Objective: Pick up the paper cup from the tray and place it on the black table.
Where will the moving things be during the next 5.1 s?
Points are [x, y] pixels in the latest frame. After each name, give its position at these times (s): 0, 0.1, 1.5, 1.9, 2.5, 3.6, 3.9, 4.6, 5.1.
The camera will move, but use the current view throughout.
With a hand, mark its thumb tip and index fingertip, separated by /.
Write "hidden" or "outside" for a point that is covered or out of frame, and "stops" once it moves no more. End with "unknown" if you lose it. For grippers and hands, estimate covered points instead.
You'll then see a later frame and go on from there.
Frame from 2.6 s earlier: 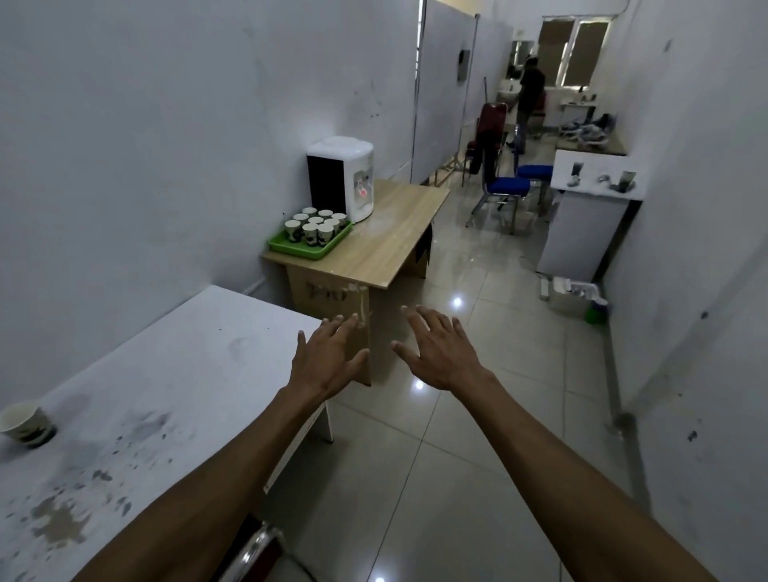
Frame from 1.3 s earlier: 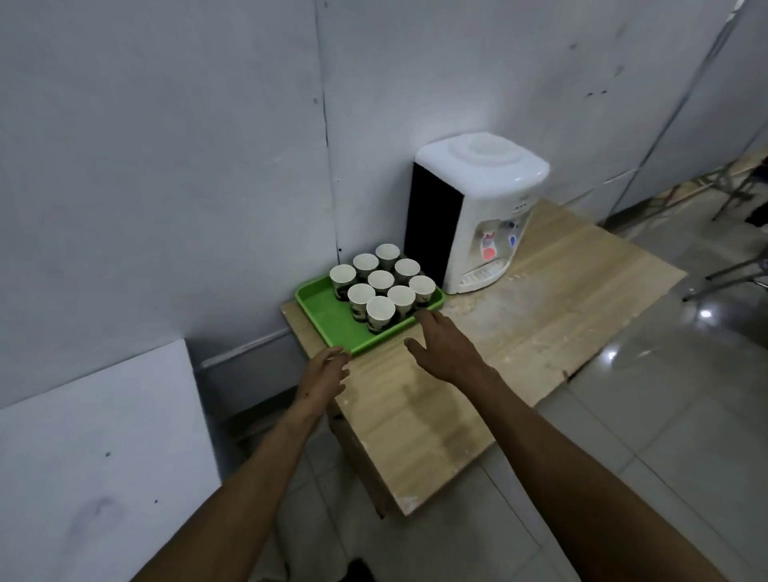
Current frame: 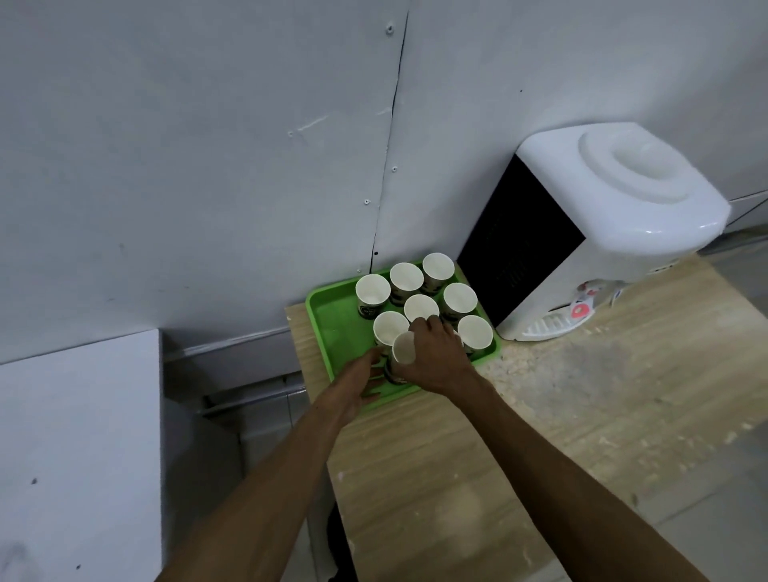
paper cup with dark print: [406, 354] [406, 347] outside hidden hidden hidden hidden hidden hidden

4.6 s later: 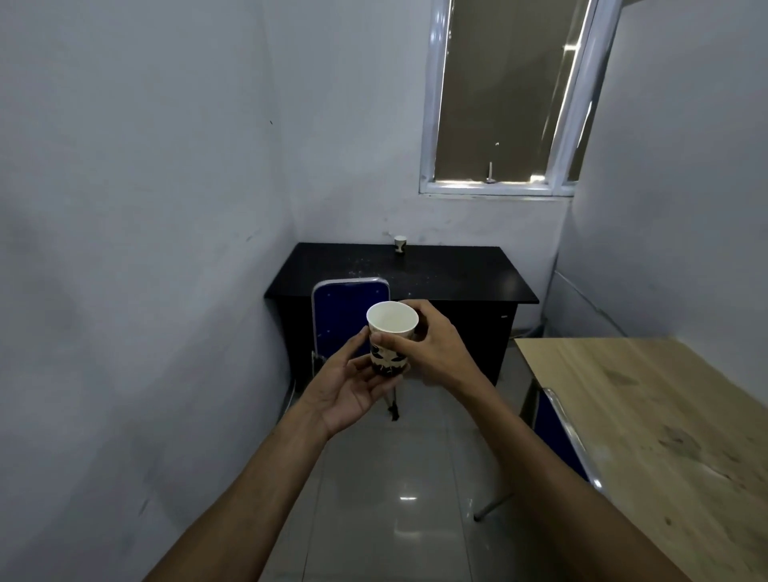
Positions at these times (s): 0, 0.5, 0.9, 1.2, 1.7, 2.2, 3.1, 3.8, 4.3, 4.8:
paper cup with dark print: [391, 334] [396, 240] [407, 219] [405, 210] [399, 213] [411, 232] [411, 248] stops
left hand: [371, 336]/[390, 353] [384, 235]/[393, 252] [398, 213]/[407, 226] [400, 204]/[407, 216] [394, 206]/[400, 216] [394, 226]/[397, 230] [399, 235]/[396, 237] [403, 230]/[401, 228] [414, 218]/[414, 210] [458, 226]/[463, 214]
right hand: [375, 336]/[394, 306] [386, 228]/[399, 218] [403, 207]/[410, 200] [403, 201]/[407, 193] [395, 204]/[401, 199] [404, 226]/[413, 223] [407, 243]/[413, 240] [412, 234]/[418, 229] [423, 216]/[431, 208] [466, 226]/[482, 217]

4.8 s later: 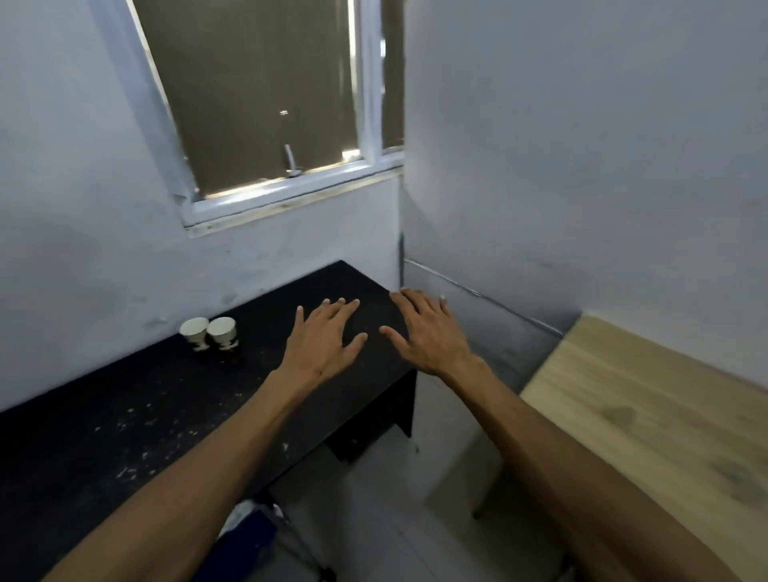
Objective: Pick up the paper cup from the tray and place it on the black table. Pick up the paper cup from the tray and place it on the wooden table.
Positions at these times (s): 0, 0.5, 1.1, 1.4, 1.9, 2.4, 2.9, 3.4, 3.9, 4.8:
left hand: [364, 332]/[354, 295] [658, 494]/[643, 420] outside unknown
right hand: [383, 326]/[395, 289] [736, 518]/[756, 453] unknown

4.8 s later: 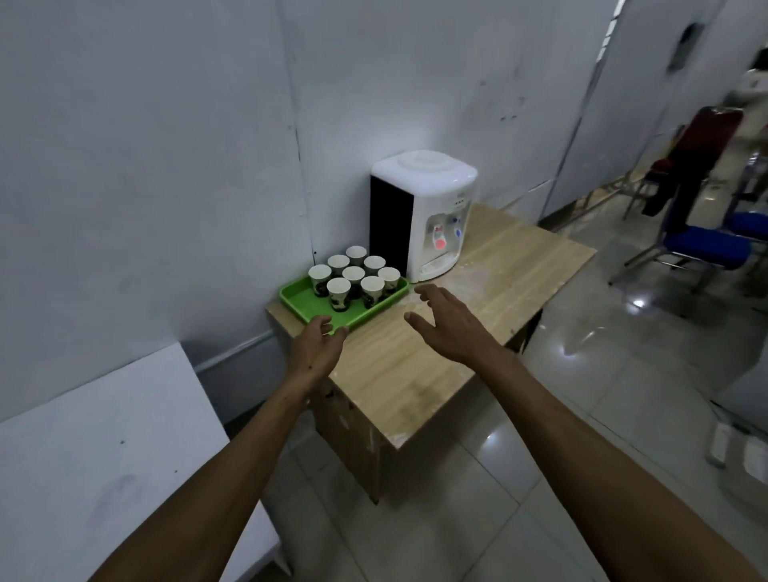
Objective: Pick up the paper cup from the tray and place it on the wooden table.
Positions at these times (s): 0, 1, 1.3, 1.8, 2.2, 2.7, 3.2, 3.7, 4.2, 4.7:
paper cup with dark print: [338, 293] [339, 289] [338, 293] [335, 289] [317, 260] [285, 291] [199, 515] hidden hidden hidden
left hand: [347, 325]/[332, 315] [353, 290]/[329, 284] [357, 288]/[330, 282] [355, 278]/[333, 275] [341, 249]/[314, 244] [317, 274]/[282, 273] [276, 453]/[201, 488] unknown
right hand: [409, 315]/[417, 290] [371, 257]/[369, 250] [366, 258]/[360, 251] [365, 256]/[358, 252] [331, 243]/[328, 257] [295, 281]/[293, 298] [226, 488]/[217, 525] outside unknown

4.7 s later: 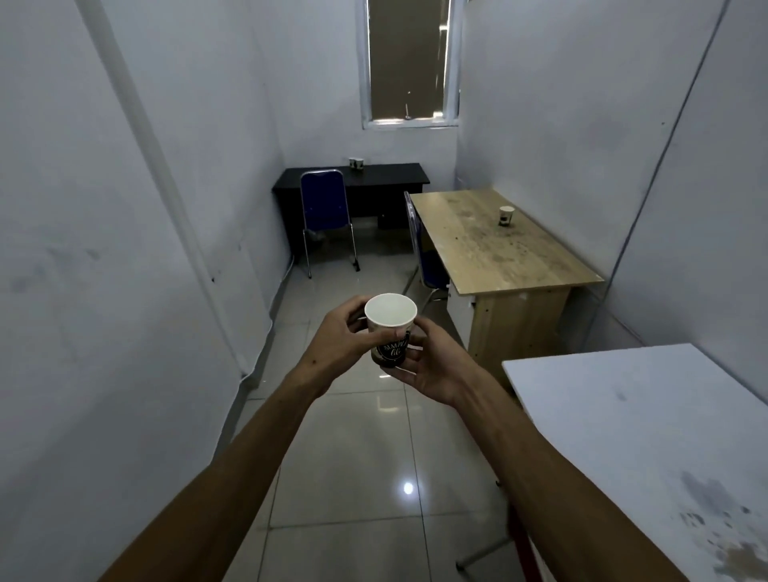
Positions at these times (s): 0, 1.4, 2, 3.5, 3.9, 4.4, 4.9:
paper cup with dark print: [390, 326] [411, 171] [460, 176] [495, 209] stops
left hand: [401, 331]/[387, 298] [408, 164]/[410, 159] [458, 171]/[461, 167] [496, 208]/[493, 203] [496, 209]/[492, 205] [494, 202]/[497, 196] [508, 192]/[517, 191]
right hand: [406, 317]/[388, 336] [416, 166]/[410, 177] [470, 173]/[465, 178] [507, 203]/[512, 208] [506, 206]/[511, 210] [506, 201]/[515, 205] [512, 196]/[526, 199]

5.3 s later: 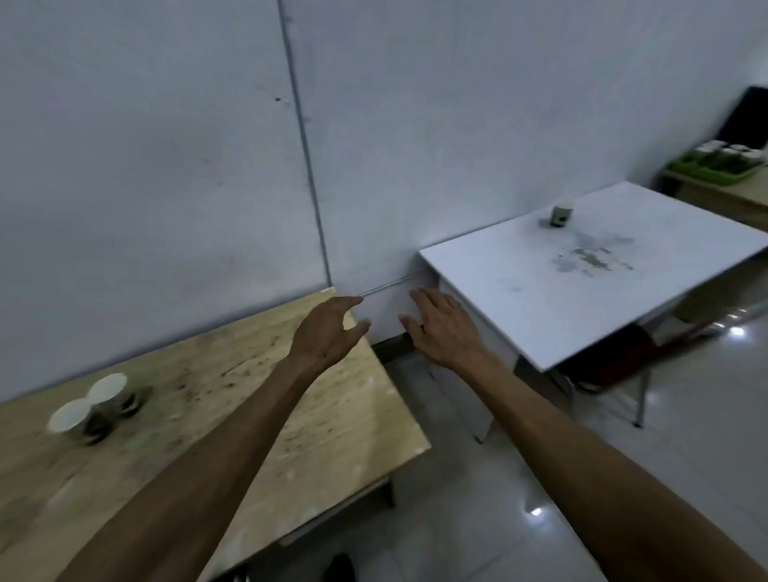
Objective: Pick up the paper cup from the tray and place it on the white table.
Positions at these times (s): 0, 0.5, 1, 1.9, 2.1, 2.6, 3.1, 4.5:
left hand: [369, 320]/[360, 297] [642, 307]/[632, 279] outside outside outside outside outside [712, 155]/[693, 154]
right hand: [404, 315]/[414, 291] [692, 309]/[707, 286] outside outside outside outside outside [735, 137]/[728, 133]

